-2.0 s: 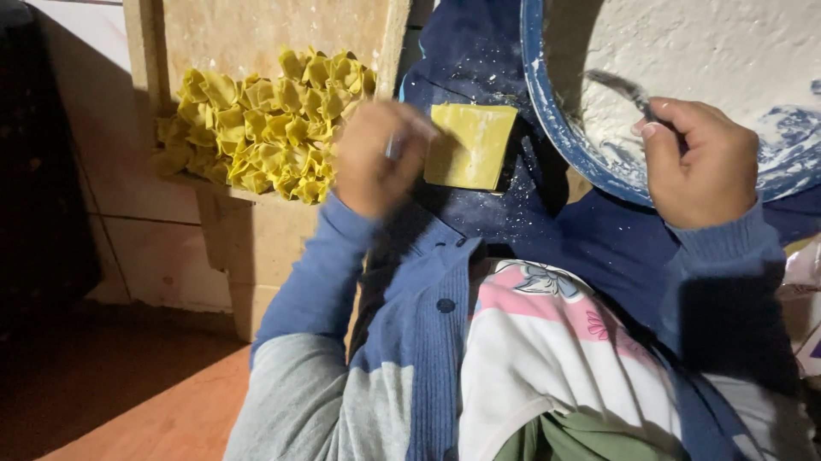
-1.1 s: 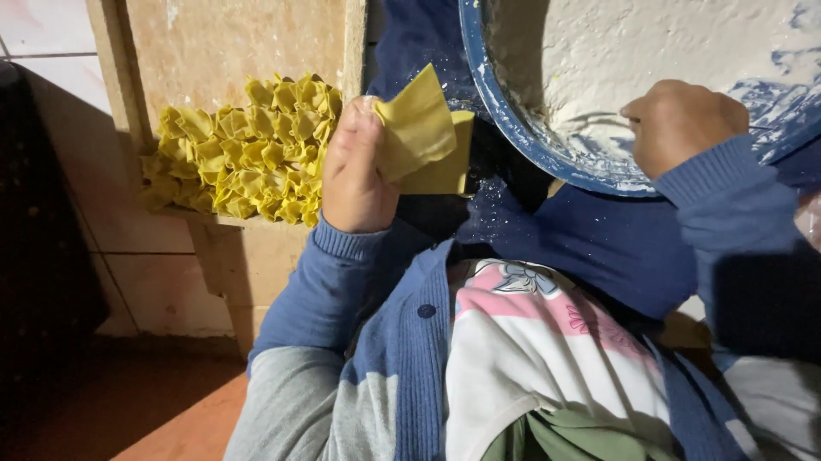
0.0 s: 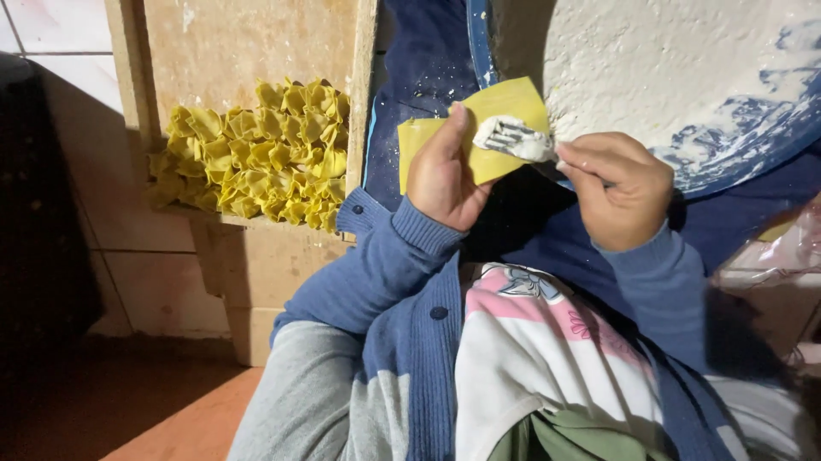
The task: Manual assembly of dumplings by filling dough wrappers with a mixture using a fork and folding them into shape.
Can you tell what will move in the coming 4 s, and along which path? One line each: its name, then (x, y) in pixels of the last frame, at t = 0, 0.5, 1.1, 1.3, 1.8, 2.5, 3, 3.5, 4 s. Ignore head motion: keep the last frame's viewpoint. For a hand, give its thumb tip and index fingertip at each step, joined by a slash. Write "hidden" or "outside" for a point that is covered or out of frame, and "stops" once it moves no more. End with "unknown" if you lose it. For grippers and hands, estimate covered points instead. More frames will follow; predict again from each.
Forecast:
metal fork: (545, 147) (560, 176) (570, 169) (544, 182) (590, 132) (547, 148) (614, 118) (616, 124) (624, 117)
yellow dough wrapper: (500, 129) (505, 156) (512, 165) (510, 160) (519, 162) (522, 148) (288, 97) (244, 92) hidden
left hand: (461, 104)/(501, 101) (473, 107)/(541, 124) (499, 164)/(520, 139) (513, 171)/(515, 141) (504, 169)/(512, 148) (510, 175)/(519, 149) (301, 89)/(293, 96) (252, 81)/(246, 94) (390, 138)/(385, 148)
right hand: (563, 155)/(560, 147) (532, 163)/(537, 147) (520, 170)/(525, 143) (505, 161)/(512, 160) (560, 144)/(559, 146) (543, 143)/(538, 143) (584, 128)/(581, 115) (591, 135)/(586, 122) (645, 133)/(639, 117)

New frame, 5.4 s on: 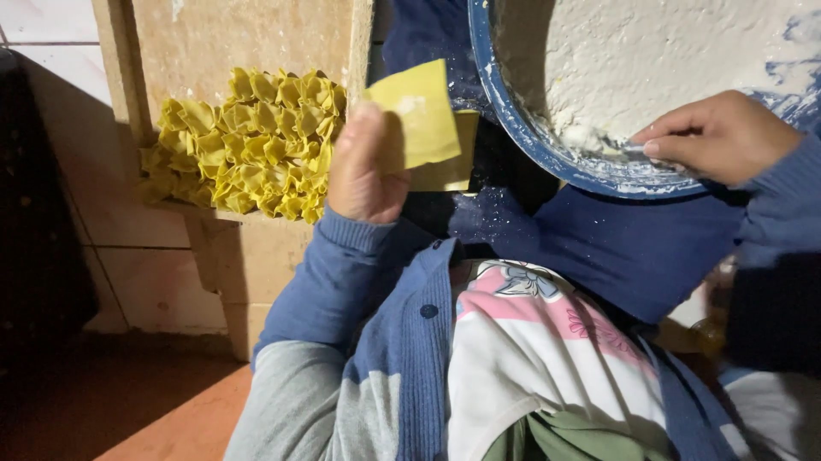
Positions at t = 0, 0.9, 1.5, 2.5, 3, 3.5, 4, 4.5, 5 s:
metal fork: (629, 150) (583, 149) (573, 154) (595, 74) (579, 98) (563, 97) (571, 67) (564, 76) (627, 110)
yellow dough wrapper: (413, 118) (492, 117) (501, 156) (525, 127) (564, 91) (457, 112) (190, 83) (201, 85) hidden
left hand: (385, 111)/(372, 135) (448, 92)/(496, 85) (480, 124)/(519, 109) (502, 122)/(506, 106) (548, 111)/(558, 89) (454, 117)/(450, 107) (194, 79)/(191, 94) (213, 76)/(197, 74) (453, 181)/(455, 173)
right hand: (648, 151)/(638, 139) (546, 164)/(571, 119) (518, 127)/(527, 134) (551, 96)/(552, 94) (556, 89)/(562, 84) (546, 99)/(545, 88) (552, 81)/(552, 63) (567, 91)/(566, 66) (651, 113)/(643, 109)

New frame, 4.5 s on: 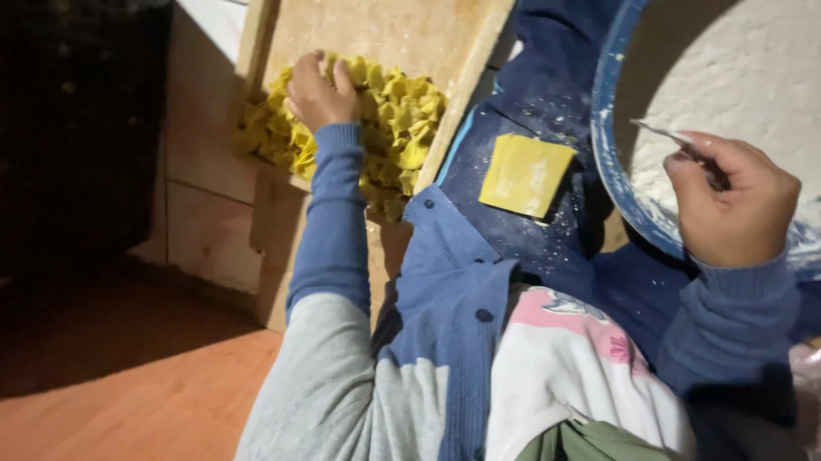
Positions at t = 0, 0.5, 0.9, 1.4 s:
metal fork: (680, 142) (715, 191) (696, 200) (687, 203)
left hand: (339, 62)/(325, 56) (553, 208)/(553, 202) (550, 203)/(546, 198) (536, 174)/(531, 176)
right hand: (679, 156)/(684, 134) (739, 199)/(731, 194) (727, 217)/(701, 204) (704, 203)/(690, 208)

